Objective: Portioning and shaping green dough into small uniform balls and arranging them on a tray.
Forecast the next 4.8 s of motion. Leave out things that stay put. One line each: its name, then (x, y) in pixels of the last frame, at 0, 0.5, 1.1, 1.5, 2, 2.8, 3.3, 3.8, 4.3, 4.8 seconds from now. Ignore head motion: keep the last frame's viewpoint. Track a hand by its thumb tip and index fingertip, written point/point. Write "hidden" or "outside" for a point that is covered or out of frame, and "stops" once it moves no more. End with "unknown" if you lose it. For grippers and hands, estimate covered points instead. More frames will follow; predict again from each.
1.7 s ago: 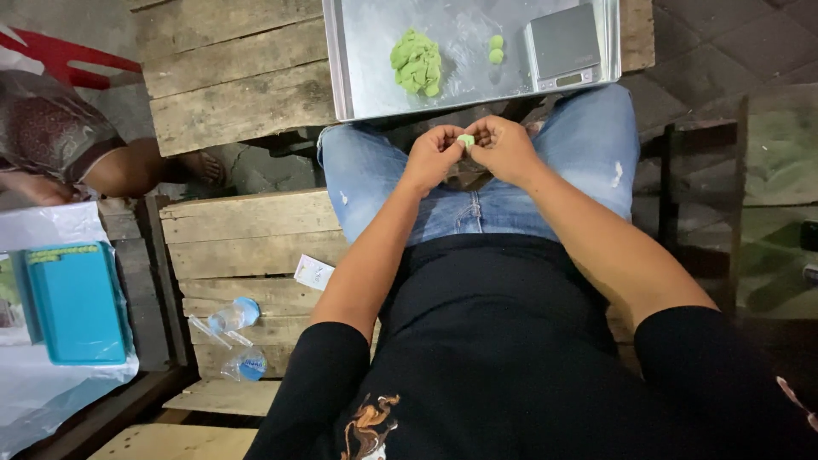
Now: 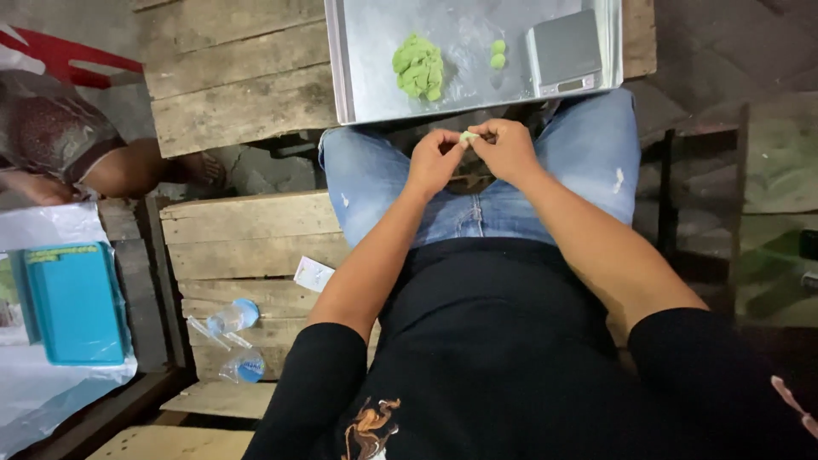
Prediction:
right hand: (477, 137)/(471, 129) (477, 144)/(468, 136) (469, 144)/(465, 128) (477, 146)/(477, 138) (477, 149)/(474, 143) (466, 156)/(470, 137) (465, 147)/(463, 135) (473, 140)/(477, 138) stops

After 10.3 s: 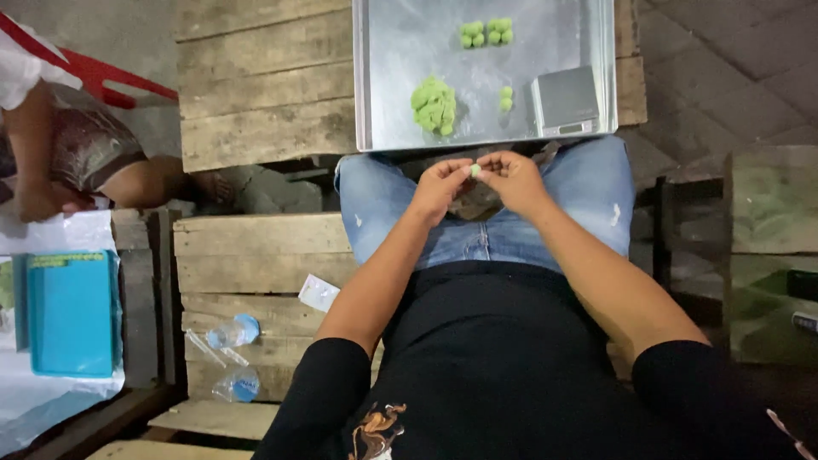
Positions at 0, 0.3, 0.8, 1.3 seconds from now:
small green dough ball: (476, 170) (478, 175) (490, 191) (466, 224)
left hand: (471, 168)/(471, 161) (473, 177)/(473, 167) (481, 193)/(484, 181) (437, 191)/(491, 143)
right hand: (479, 176)/(477, 163) (482, 180)/(484, 170) (492, 195)/(494, 179) (474, 227)/(473, 222)

